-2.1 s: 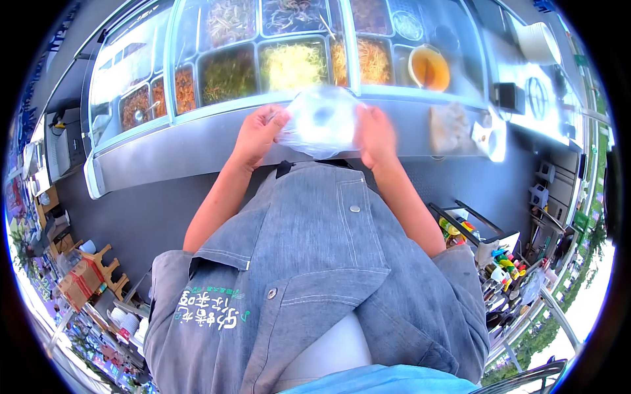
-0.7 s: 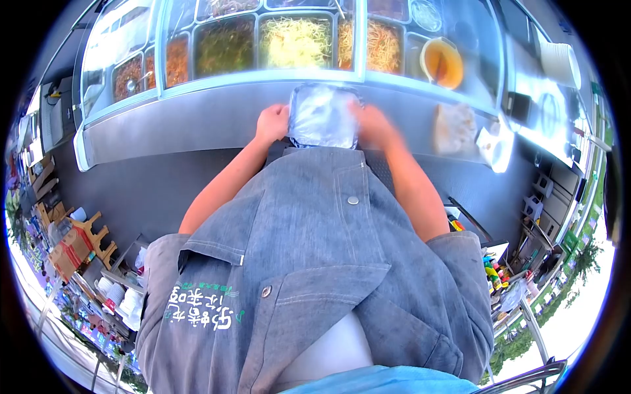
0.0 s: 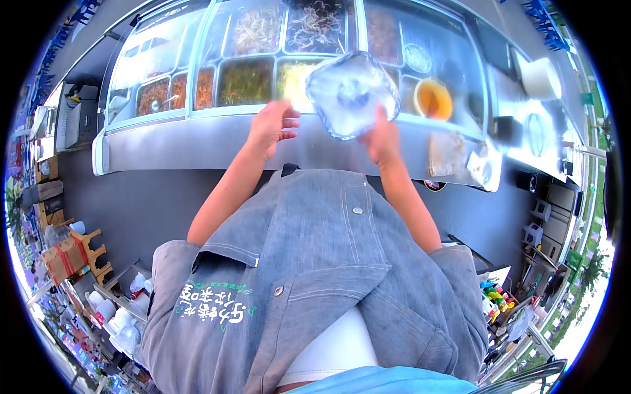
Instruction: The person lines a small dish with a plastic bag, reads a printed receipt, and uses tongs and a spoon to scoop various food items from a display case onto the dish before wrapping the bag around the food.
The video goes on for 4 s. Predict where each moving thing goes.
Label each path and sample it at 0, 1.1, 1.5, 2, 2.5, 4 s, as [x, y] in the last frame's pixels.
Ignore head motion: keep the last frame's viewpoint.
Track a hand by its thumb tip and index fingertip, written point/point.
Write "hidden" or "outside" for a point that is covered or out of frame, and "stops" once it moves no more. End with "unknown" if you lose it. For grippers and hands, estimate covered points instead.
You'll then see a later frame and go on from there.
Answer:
blue-and-white square dish lined with a plastic bag: [352, 95] [338, 99] [329, 90] [299, 117] [273, 121] [288, 87]
left hand: [292, 96]/[294, 107] [299, 119]/[299, 120] [263, 106]/[270, 101] [254, 117]/[267, 112] [231, 122]/[245, 118] [235, 107]/[249, 102]
right hand: [379, 106]/[367, 109] [365, 108]/[349, 106] [364, 98]/[352, 96] [332, 101]/[321, 95] [301, 103]/[292, 99] [365, 62]/[371, 58]

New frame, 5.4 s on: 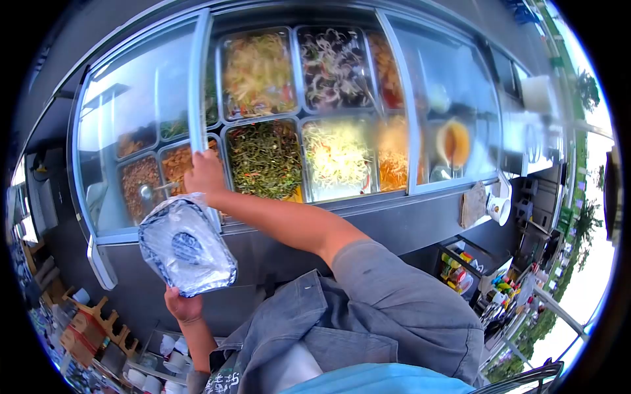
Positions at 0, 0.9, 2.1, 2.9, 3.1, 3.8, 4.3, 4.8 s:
blue-and-white square dish lined with a plastic bag: [187, 246] [263, 208] [243, 223] [240, 207] [249, 215] [244, 228] [249, 226] [249, 220]
metal tongs: [375, 110] [380, 120] [389, 163] [382, 168] [382, 175] [341, 152] [364, 162] [358, 159]
left hand: [171, 292]/[172, 261] [239, 245]/[242, 216] [222, 262]/[223, 242] [225, 250]/[227, 225] [226, 254]/[230, 231] [220, 264]/[225, 243] [221, 260]/[228, 238] [220, 257]/[227, 234]
right hand: [187, 170]/[191, 164] [373, 144]/[376, 147] [390, 182]/[396, 181] [391, 192]/[398, 192] [382, 189]/[392, 183] [343, 165]/[353, 156] [364, 175]/[373, 169] [366, 174]/[373, 169]

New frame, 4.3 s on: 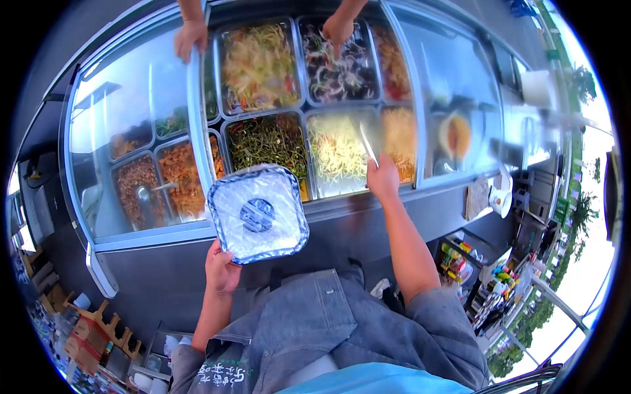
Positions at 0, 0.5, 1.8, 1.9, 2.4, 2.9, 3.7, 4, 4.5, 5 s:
blue-and-white square dish lined with a plastic bag: [257, 214] [256, 208] [288, 92] [295, 85] [314, 78] [279, 101] [315, 75] [311, 80] [300, 88] [276, 105]
metal tongs: [369, 144] [362, 142] [359, 71] [363, 69] [353, 70] [340, 75] [351, 72] [347, 78] [352, 87] [339, 96]
left hand: [229, 252]/[234, 229] [228, 249]/[233, 224] [270, 112]/[272, 102] [279, 104]/[280, 96] [290, 100]/[294, 91] [258, 126]/[260, 116] [296, 97]/[300, 87] [286, 105]/[290, 93] [274, 113]/[277, 103] [259, 129]/[262, 118]
right hand: [370, 156]/[378, 151] [371, 156]/[377, 151] [374, 83]/[376, 76] [374, 86]/[375, 80] [365, 102]/[372, 88] [343, 91]/[349, 85] [361, 96]/[364, 85] [360, 107]/[365, 89] [373, 110]/[375, 89] [351, 107]/[351, 105]

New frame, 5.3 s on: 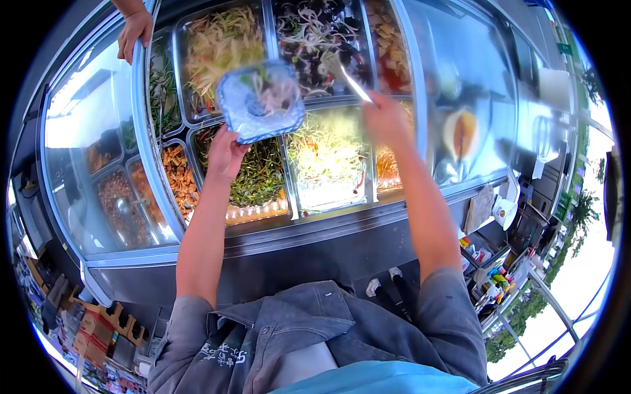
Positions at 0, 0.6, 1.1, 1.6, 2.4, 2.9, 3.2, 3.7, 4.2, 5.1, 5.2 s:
blue-and-white square dish lined with a plastic bag: [260, 101] [286, 96] [275, 133] [239, 167] [259, 161] [322, 164] [308, 178] [271, 196] [216, 277] [218, 285] [214, 282]
metal tongs: [352, 82] [344, 123] [341, 146] [345, 159] [377, 195] [370, 228] [330, 225] [325, 255] [282, 179] [267, 204] [262, 212]
left hand: [240, 129]/[245, 115] [254, 130]/[261, 113] [241, 163]/[245, 145] [212, 204]/[214, 187] [234, 189]/[238, 175] [286, 187]/[295, 170] [271, 204]/[280, 185] [242, 231]/[248, 209] [215, 320]/[207, 298] [220, 318]/[214, 302] [216, 315]/[210, 296]
right hand: [371, 103]/[374, 94] [358, 147]/[363, 119] [365, 169]/[369, 142] [354, 177]/[360, 173] [396, 218]/[400, 212] [399, 257]/[404, 233] [367, 255]/[374, 230] [361, 281]/[356, 256] [303, 185]/[307, 170] [299, 200]/[297, 196] [299, 210]/[295, 204]

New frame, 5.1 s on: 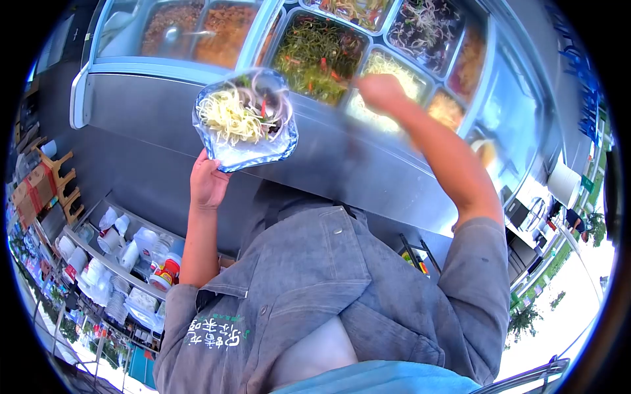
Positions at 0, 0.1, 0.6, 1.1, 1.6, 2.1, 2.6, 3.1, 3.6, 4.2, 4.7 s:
blue-and-white square dish lined with a plastic bag: [246, 120] [243, 116] [262, 82] [310, 56] [305, 60] [308, 52] [308, 52] [308, 51] [307, 61] [308, 61] [314, 58]
metal tongs: [341, 81] [345, 75] [387, 55] [367, 65] [356, 64] [365, 58] [374, 54] [385, 2] outside outside [366, 2]
left hand: [217, 160]/[222, 140] [214, 155]/[222, 133] [231, 112]/[241, 95] [277, 85]/[285, 71] [270, 88]/[279, 73] [271, 83]/[281, 69] [272, 80]/[281, 65] [267, 86]/[277, 70] [272, 92]/[280, 74] [278, 84]/[283, 70] [282, 82]/[288, 68]
right hand: [372, 91]/[369, 90] [381, 88]/[376, 86] [439, 82]/[434, 61] [404, 84]/[397, 68] [395, 78]/[388, 61] [423, 85]/[396, 55] [428, 97]/[407, 57] [395, 17]/[395, 21] outside outside [376, 18]/[378, 12]

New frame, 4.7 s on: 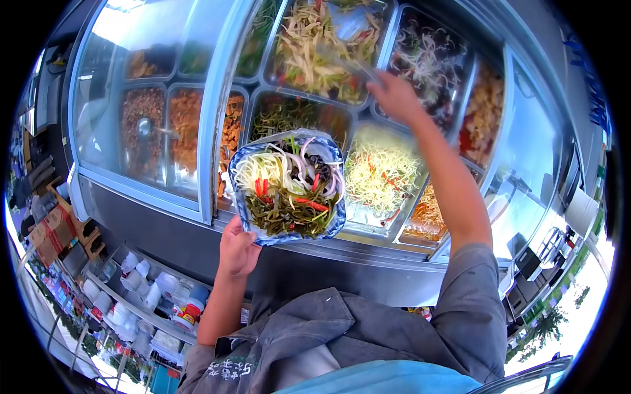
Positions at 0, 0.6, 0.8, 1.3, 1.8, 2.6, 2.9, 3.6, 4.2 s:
blue-and-white square dish lined with a plastic bag: [287, 187] [300, 149] [308, 125] [323, 109] [316, 115] [293, 147] [263, 211] [235, 254] [236, 254]
metal tongs: [353, 65] [376, 66] [396, 56] [367, 116] [385, 102] [405, 93] [387, 126] [392, 104] [465, 145]
left hand: [253, 235]/[259, 208] [263, 183]/[270, 164] [273, 153]/[282, 133] [277, 140]/[288, 122] [270, 148]/[281, 127] [251, 195]/[260, 171] [223, 268]/[230, 234] [213, 296]/[216, 270] [208, 297]/[212, 267]
right hand: [368, 89]/[371, 76] [402, 87]/[402, 76] [435, 93]/[434, 75] [407, 152]/[406, 119] [425, 144]/[425, 113] [414, 145]/[418, 125] [381, 161]/[389, 150] [387, 114]/[401, 114] [453, 155]/[443, 155]

